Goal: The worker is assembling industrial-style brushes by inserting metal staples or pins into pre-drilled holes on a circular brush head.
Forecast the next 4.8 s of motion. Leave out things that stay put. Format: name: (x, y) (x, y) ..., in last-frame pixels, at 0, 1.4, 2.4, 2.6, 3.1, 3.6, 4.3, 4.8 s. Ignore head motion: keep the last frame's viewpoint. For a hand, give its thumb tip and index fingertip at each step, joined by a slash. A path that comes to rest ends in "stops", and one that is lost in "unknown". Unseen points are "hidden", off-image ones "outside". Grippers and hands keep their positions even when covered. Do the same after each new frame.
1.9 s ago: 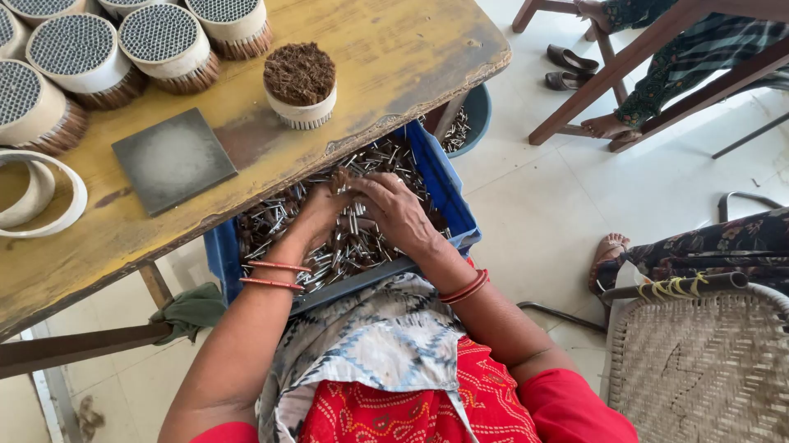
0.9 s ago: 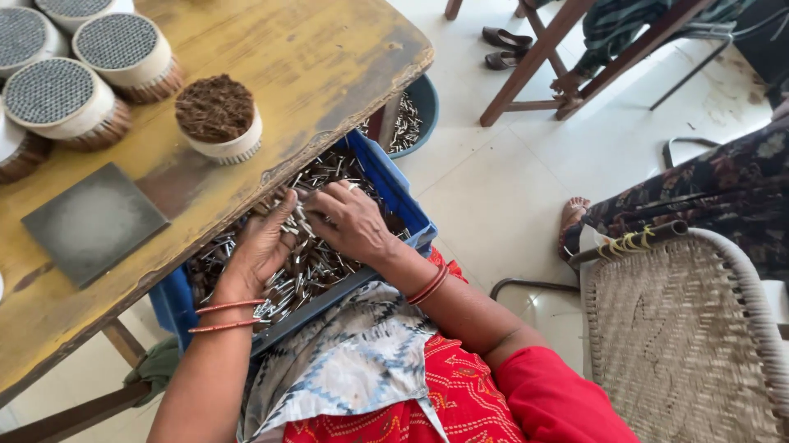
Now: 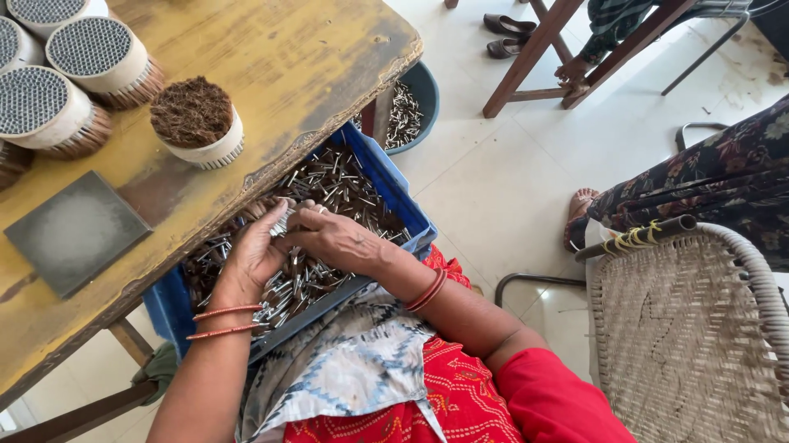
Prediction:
brown bristle bundle in a white ring: (197, 123) (197, 123) (197, 123) (197, 123) (197, 123) (197, 123) (197, 123) (219, 133)
handful of metal-ferruled bristle tufts: (282, 221) (303, 194) (301, 208) (304, 208) (317, 207) (305, 180) (268, 83) (268, 83)
left hand: (282, 203)/(285, 200) (303, 193)/(309, 182) (326, 223)/(327, 190) (331, 219)/(334, 197) (333, 224)/(306, 172) (290, 187)/(289, 188) (270, 128)/(146, 45) (259, 163)/(187, 89)
right hand: (302, 252)/(281, 247) (315, 186)/(316, 184) (295, 255)/(264, 193) (294, 252)/(264, 196) (306, 228)/(302, 205) (321, 208)/(314, 199) (315, 225)/(311, 218) (254, 170)/(244, 163)

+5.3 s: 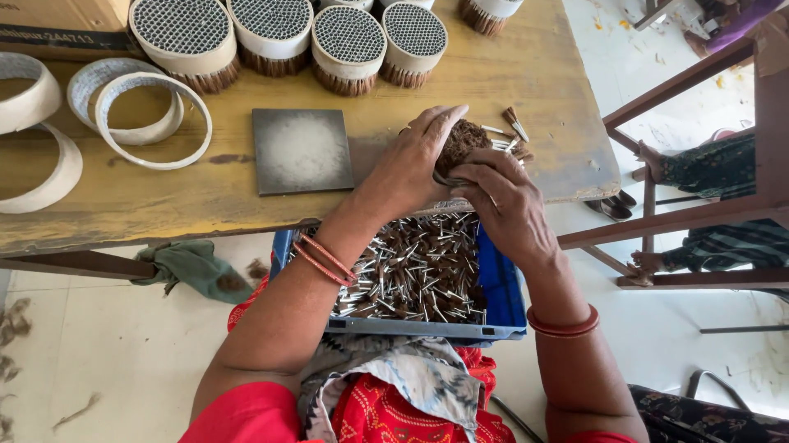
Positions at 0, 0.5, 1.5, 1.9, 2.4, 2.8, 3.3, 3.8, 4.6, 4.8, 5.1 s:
brown bristle bundle in a white ring: (461, 150) (462, 154) (464, 148) (460, 144) (447, 159) (446, 138) (448, 149) (448, 148) (448, 139) stops
left hand: (462, 194)/(463, 106) (473, 195)/(466, 96) (472, 196)/(460, 89) (480, 185)/(451, 72) (478, 198)/(451, 81) (469, 169)/(416, 61) (472, 190)/(440, 72) (459, 189)/(425, 72) (446, 159)/(428, 94) (445, 159)/(433, 103) (446, 163)/(432, 101)
right hand: (467, 186)/(461, 172) (477, 179)/(477, 168) (485, 164)/(478, 154) (511, 146)/(513, 141) (436, 194)/(491, 91) (528, 127)/(473, 91) (447, 195)/(465, 108) (448, 169)/(450, 93) (453, 169)/(460, 88) (453, 173)/(454, 103) (451, 172)/(469, 103)

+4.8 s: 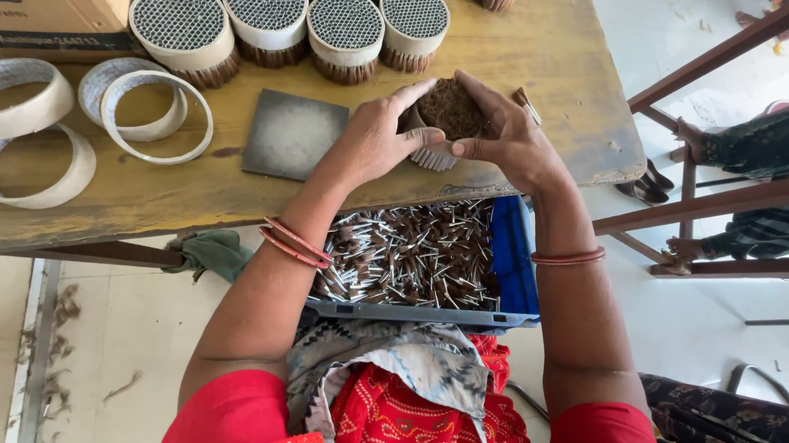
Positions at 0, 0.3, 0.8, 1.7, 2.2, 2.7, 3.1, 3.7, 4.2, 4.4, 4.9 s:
brown bristle bundle in a white ring: (446, 119) (444, 118) (428, 127) (445, 123) (434, 114) (425, 125) (422, 117) (422, 119) (420, 109) stops
single metal-ferruled bristle tuft: hidden hidden hidden hidden hidden (489, 121) (441, 154) (444, 157) hidden hidden hidden
left hand: (445, 138)/(432, 77) (446, 142)/(431, 76) (456, 180)/(426, 59) (450, 162)/(421, 47) (429, 137)/(416, 73) (450, 169)/(431, 71) (448, 143)/(421, 74) (450, 144)/(422, 78) (441, 136)/(403, 48) (444, 133)/(407, 69) (442, 126)/(402, 72)
right hand: (453, 152)/(456, 77) (450, 152)/(470, 77) (474, 138)/(514, 39) (476, 134)/(494, 48) (448, 145)/(449, 78) (475, 126)/(472, 105) (440, 164)/(450, 147) (445, 163)/(454, 155) (419, 177)/(432, 156) (419, 164)/(437, 153) (418, 166)/(436, 148)

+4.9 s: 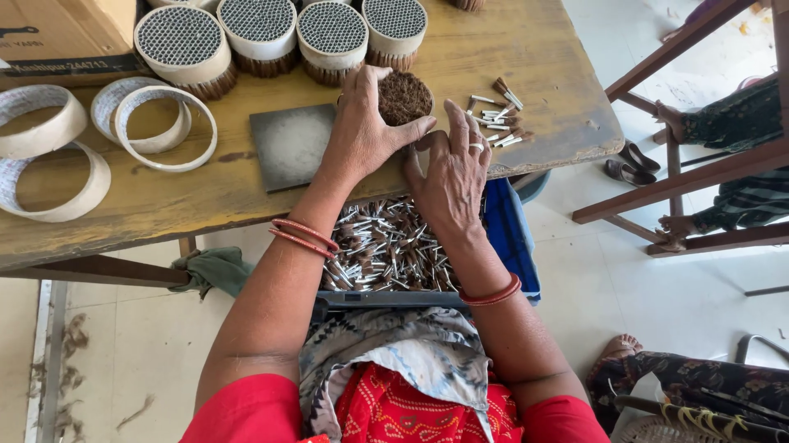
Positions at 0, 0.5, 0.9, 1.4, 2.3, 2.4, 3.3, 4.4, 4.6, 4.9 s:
brown bristle bundle in a white ring: (403, 102) (409, 99) (415, 119) (429, 110) (406, 129) (410, 133) (421, 116) (411, 103) (417, 110) (406, 133)
left hand: (431, 120)/(388, 72) (433, 125)/(385, 48) (442, 145)/(403, 27) (434, 147)/(411, 54) (404, 169)/(393, 86) (406, 170)/(390, 86) (439, 159)/(419, 75) (443, 163)/(392, 45) (439, 157)/(372, 45) (444, 179)/(398, 53)
right hand: (411, 160)/(427, 141) (438, 169)/(451, 152) (415, 135)/(459, 41) (447, 113)/(464, 38) (418, 165)/(421, 80) (420, 169)/(417, 89) (436, 157)/(420, 117) (403, 162)/(422, 67) (433, 117)/(475, 10) (408, 165)/(451, 45)

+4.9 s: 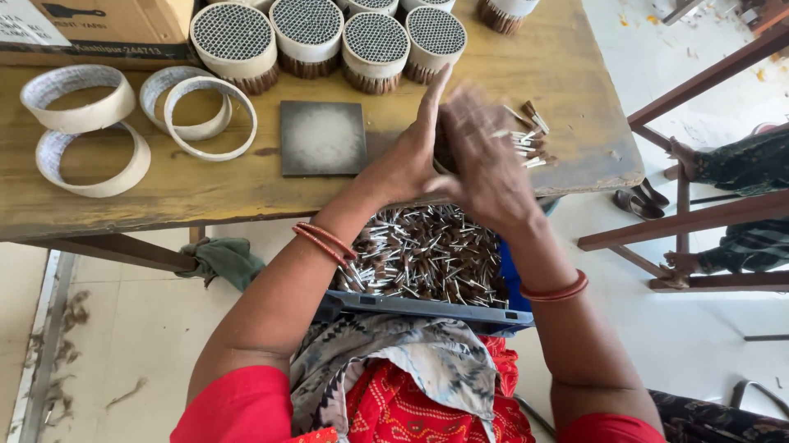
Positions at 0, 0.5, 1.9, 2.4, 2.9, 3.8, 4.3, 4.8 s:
brown bristle bundle in a white ring: (444, 141) (441, 135) (433, 142) (415, 134) (416, 145) (411, 143) (410, 141) (412, 124)
left hand: (473, 190)/(441, 65) (461, 180)/(406, 63) (421, 155)/(419, 93) (395, 167)/(399, 78) (388, 150)/(402, 84) (395, 168)/(401, 79) (384, 148)/(412, 51) (389, 147)/(383, 92)
right hand: (449, 172)/(499, 63) (489, 132)/(514, 54) (440, 171)/(446, 83) (417, 160)/(417, 74) (418, 167)/(421, 85) (431, 170)/(427, 100) (416, 158)/(414, 70) (436, 145)/(434, 86)

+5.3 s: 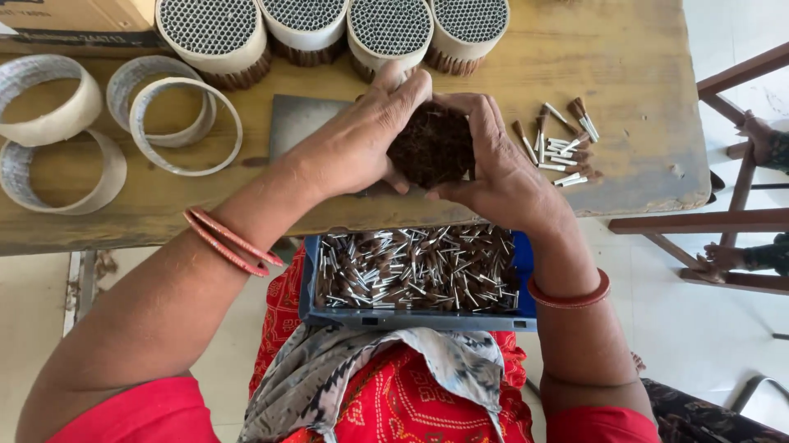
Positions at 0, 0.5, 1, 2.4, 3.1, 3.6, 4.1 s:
brown bristle bundle in a white ring: (432, 145) (412, 128) (339, 120) (337, 128) stops
left hand: (402, 185)/(438, 71) (430, 200)/(401, 99) (371, 158)/(327, 89) (223, 325)/(215, 299) (215, 396)/(198, 379) outside outside/(236, 428)
right hand: (430, 194)/(441, 96) (455, 197)/(470, 120) (373, 238)/(375, 201) (430, 172)/(442, 131) (431, 171)/(446, 125) (433, 167)/(448, 121) (432, 168)/(444, 129)

